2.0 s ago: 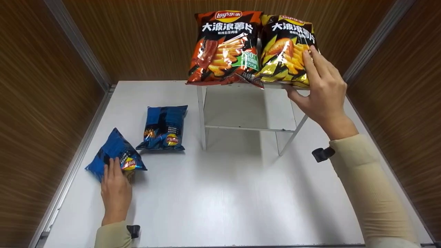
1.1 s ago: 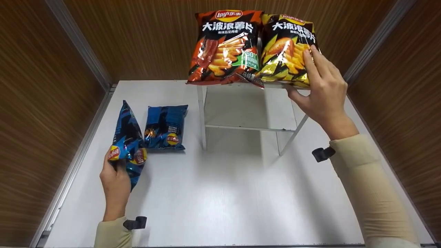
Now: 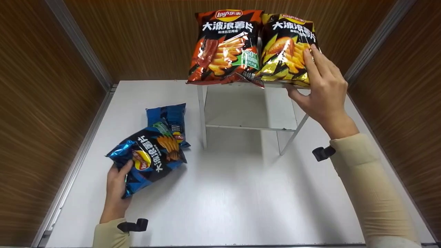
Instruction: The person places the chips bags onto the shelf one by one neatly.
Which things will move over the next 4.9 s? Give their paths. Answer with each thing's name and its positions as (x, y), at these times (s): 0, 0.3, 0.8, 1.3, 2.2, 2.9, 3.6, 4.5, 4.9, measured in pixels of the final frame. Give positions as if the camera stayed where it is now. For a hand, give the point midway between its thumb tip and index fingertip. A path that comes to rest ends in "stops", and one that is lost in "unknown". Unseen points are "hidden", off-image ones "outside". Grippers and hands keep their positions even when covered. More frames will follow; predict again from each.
blue chips bag: (148, 157) (159, 165) (171, 173) (176, 177) (182, 178) (201, 182) (203, 185) (206, 180) (208, 179)
left hand: (130, 155) (142, 158) (155, 165) (152, 158) (193, 172) (208, 179) (208, 184) (221, 193) (222, 191)

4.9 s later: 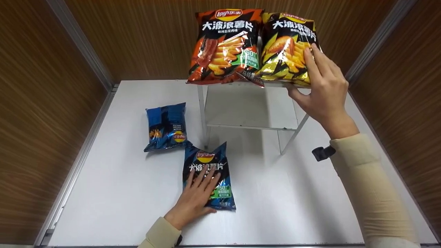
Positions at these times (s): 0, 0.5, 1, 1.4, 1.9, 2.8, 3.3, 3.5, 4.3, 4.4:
blue chips bag: (208, 178) (210, 178) (215, 177) (221, 174) (228, 168) (237, 141) (246, 129) (249, 125) (268, 109) (270, 107)
left hand: (222, 191) (217, 185) (219, 185) (221, 182) (228, 175) (240, 149) (252, 135) (257, 132) (280, 118) (281, 118)

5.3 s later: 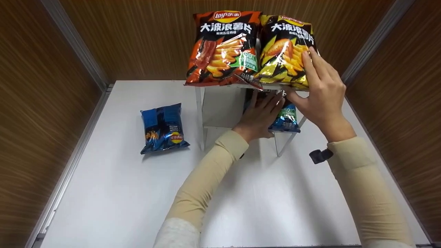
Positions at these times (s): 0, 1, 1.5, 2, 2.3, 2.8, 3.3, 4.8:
left hand: (282, 117) (248, 132) (205, 133) (177, 131) (177, 137) (170, 136) (168, 134) (159, 123)

